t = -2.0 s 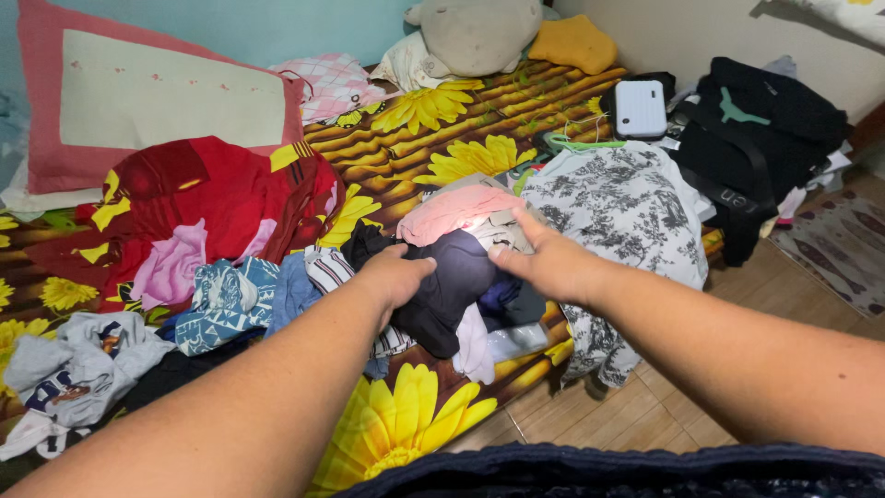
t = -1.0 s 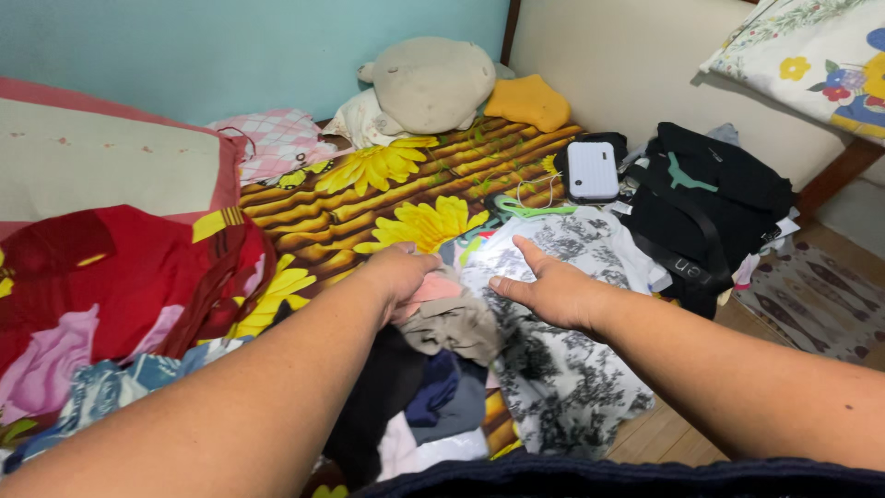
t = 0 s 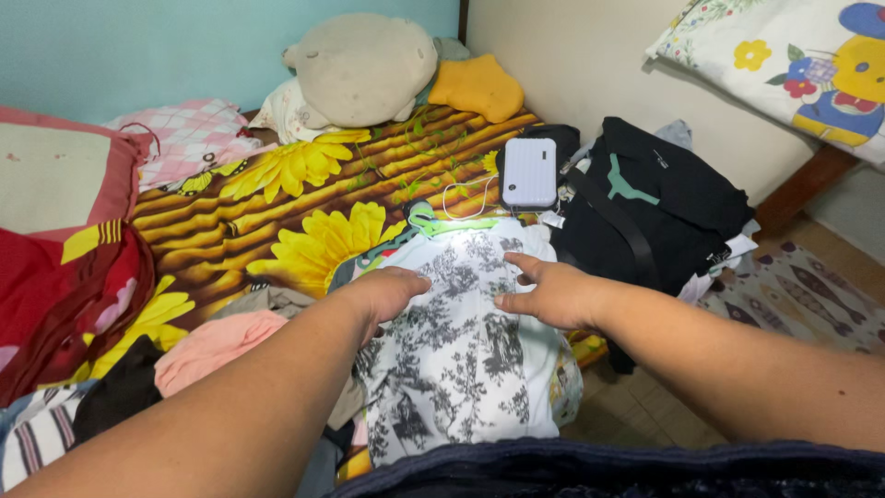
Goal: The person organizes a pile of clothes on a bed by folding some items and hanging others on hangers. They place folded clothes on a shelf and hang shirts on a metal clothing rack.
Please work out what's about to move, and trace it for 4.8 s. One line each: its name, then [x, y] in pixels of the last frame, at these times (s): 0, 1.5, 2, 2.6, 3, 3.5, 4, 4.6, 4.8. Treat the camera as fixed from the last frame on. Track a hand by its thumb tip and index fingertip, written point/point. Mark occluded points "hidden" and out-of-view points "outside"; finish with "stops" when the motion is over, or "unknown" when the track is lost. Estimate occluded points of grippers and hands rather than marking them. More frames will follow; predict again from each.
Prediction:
black-and-white floral top on hanger: [459, 346] [459, 346] [466, 309] [461, 307] [465, 302] [477, 297] [490, 286] [484, 388] [448, 390]
white T-shirt on lime green hanger: [470, 232] [470, 232] [455, 223] [431, 233] [443, 232] [465, 226] [465, 210] [386, 324] [309, 356]
left hand: [427, 284]/[421, 281] [450, 284]/[415, 273] [441, 266]/[397, 236] [453, 285]/[413, 262] [446, 275]/[403, 253] [456, 267]/[411, 239] [425, 253]/[348, 215] [330, 339]/[263, 302] [279, 351]/[230, 305]
right hand: [497, 306]/[508, 256] [443, 261]/[444, 214] [458, 250]/[457, 235] [457, 260]/[452, 239] [456, 260]/[459, 239] [466, 250]/[462, 224] [465, 217]/[455, 192] [416, 202]/[391, 159] [354, 206]/[317, 155]

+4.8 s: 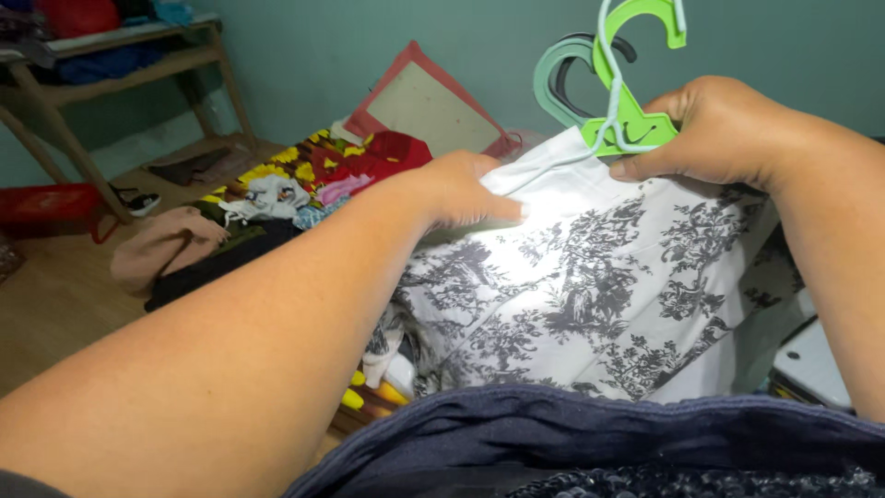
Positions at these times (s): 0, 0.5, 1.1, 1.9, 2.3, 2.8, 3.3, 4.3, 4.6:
black-and-white floral top on hanger: [588, 284] [343, 157] [163, 137] outside outside outside outside outside outside
white T-shirt on lime green hanger: [553, 180] [286, 130] [51, 72] outside outside outside outside outside outside
left hand: [523, 217]/[518, 192] [308, 92]/[314, 97] outside outside outside outside outside outside outside
right hand: [622, 181]/[625, 148] [327, 77]/[319, 58] outside outside outside outside outside outside outside

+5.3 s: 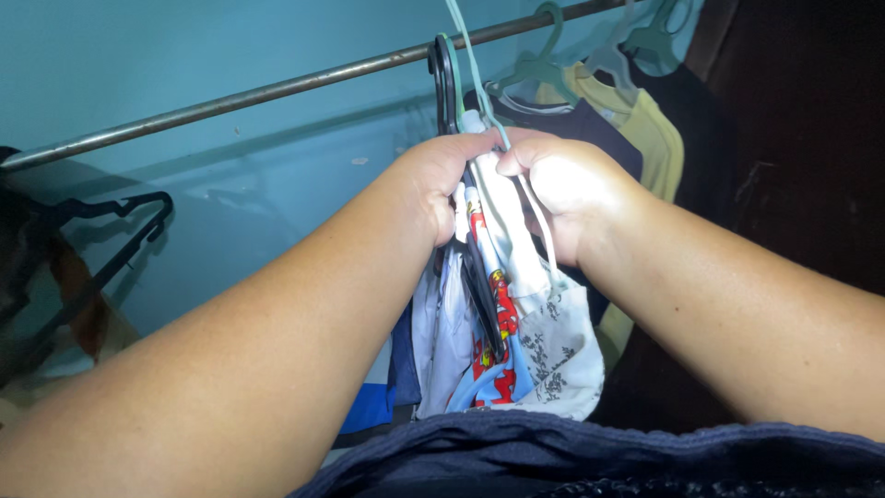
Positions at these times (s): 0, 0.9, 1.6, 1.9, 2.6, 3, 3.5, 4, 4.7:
black-and-white floral top on hanger: [556, 343] [558, 236] [652, 265] stops
white T-shirt on lime green hanger: [514, 235] [542, 202] [567, 207] [596, 185] [572, 161] [591, 166] [607, 173] [644, 155] [644, 155]
bunch of hangered shirts with light blue cartoon car shirt: [481, 318] [473, 272] [477, 264] [495, 261] [480, 226] [508, 213] [513, 222] [514, 228] [492, 225]
left hand: [495, 134]/[513, 149] [448, 137]/[449, 152] [455, 127]/[469, 138] [464, 115]/[472, 127] [437, 61]/[440, 80] [456, 23]/[469, 47] [459, 65]/[468, 82] [470, 88]/[476, 100] [407, 132]/[412, 139]
right hand: [500, 169]/[476, 153] [528, 134]/[516, 119] [470, 124]/[454, 139] [480, 125]/[462, 141] [492, 113]/[472, 98] [521, 125]/[511, 114] [557, 113]/[554, 92] [519, 113]/[518, 75] [497, 134]/[482, 147]

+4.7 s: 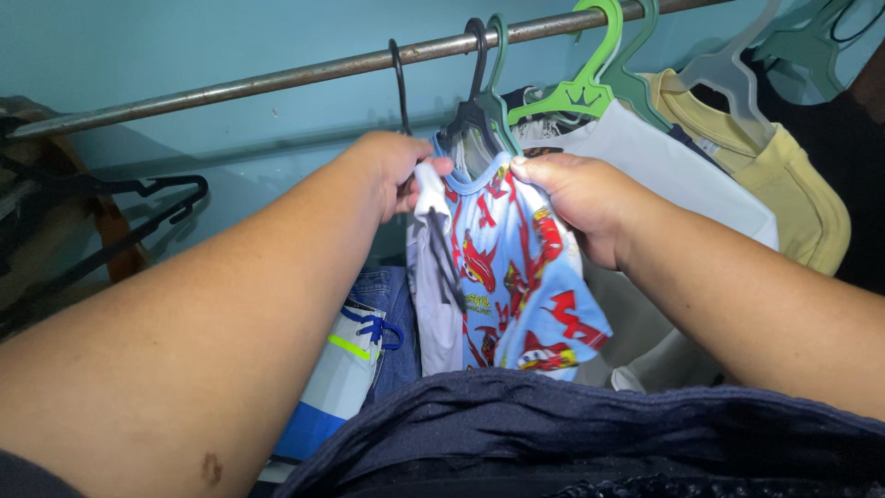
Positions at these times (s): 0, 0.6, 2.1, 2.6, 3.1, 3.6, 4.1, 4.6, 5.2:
bunch of hangered shirts with light blue cartoon car shirt: [505, 277] [488, 283] [491, 335] [494, 335] [481, 332] [449, 342] [429, 338] [453, 333] [425, 372]
white patterned shirt on teal hanger: [560, 249] [535, 276] [571, 303] [572, 290] [544, 301] [526, 315] [503, 318] [493, 320] [485, 366]
left hand: [428, 145]/[435, 153] [496, 147]/[485, 174] [460, 206]/[415, 190] [472, 217]/[420, 206] [456, 242]/[413, 205] [441, 259]/[390, 218] [422, 234]/[426, 221] [457, 260]/[413, 221] [411, 317]/[355, 268]
right hand: [516, 167]/[498, 180] [485, 185]/[486, 180] [583, 228]/[593, 151] [563, 275]/[574, 193] [524, 251]/[528, 203] [511, 256]/[519, 216] [507, 251]/[521, 226] [501, 298]/[528, 255] [485, 332]/[518, 251]

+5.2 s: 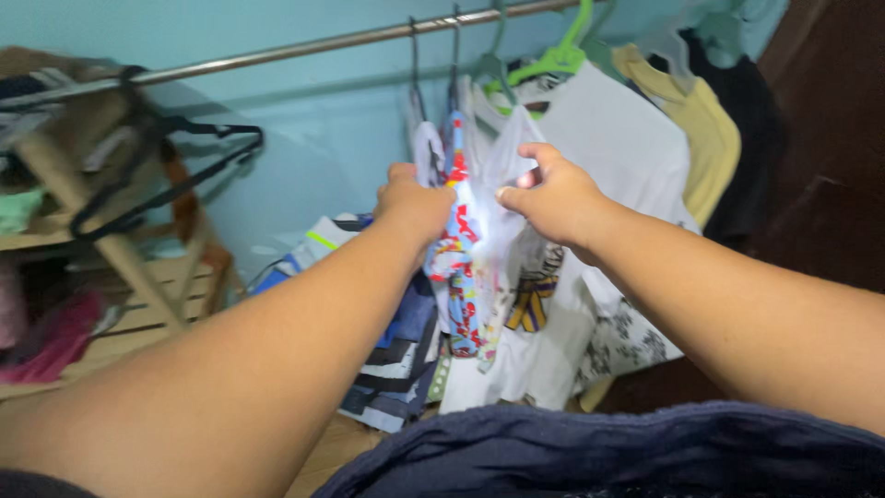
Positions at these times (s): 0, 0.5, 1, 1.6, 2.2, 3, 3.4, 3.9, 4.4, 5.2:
bunch of hangered shirts with light blue cartoon car shirt: [456, 242] [499, 309] hidden hidden hidden hidden hidden hidden hidden hidden
white patterned shirt on teal hanger: [501, 221] [541, 189] hidden hidden hidden hidden hidden hidden hidden hidden
left hand: [449, 199]/[407, 171] [363, 270]/[286, 220] outside unknown
right hand: [501, 198]/[523, 152] [383, 238]/[391, 149] outside unknown

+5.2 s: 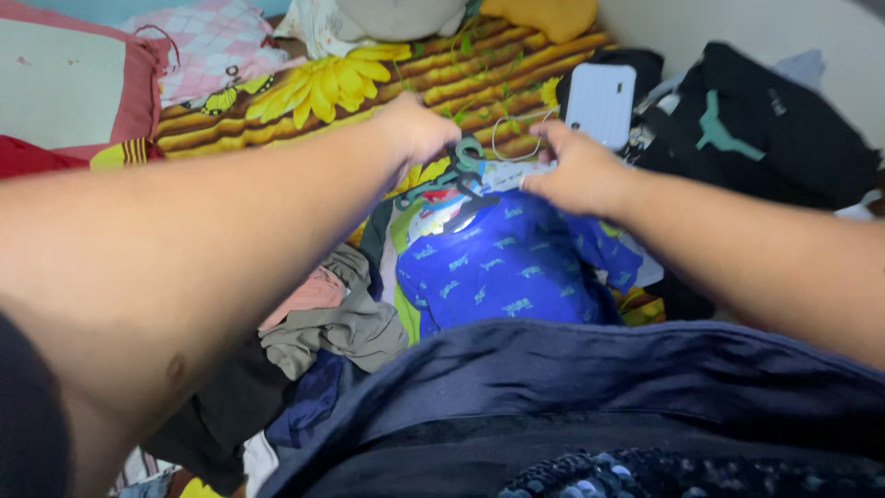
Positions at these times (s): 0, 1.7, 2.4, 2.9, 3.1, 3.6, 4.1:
bunch of hangered shirts with blue train-print shirt: [505, 270] [513, 281] [508, 271] [506, 268] [510, 265] [532, 284] [574, 303]
left hand: [461, 133]/[426, 110] [463, 249]/[419, 243] [467, 226]/[446, 216] [504, 221]/[468, 198] [501, 227]/[468, 205] [467, 224]/[443, 218] [389, 183]/[352, 171]
right hand: [524, 187]/[534, 132] [480, 216]/[483, 173] [482, 194]/[493, 167] [486, 197]/[497, 182] [492, 194]/[502, 175] [521, 221]/[523, 189] [539, 215]/[522, 162]

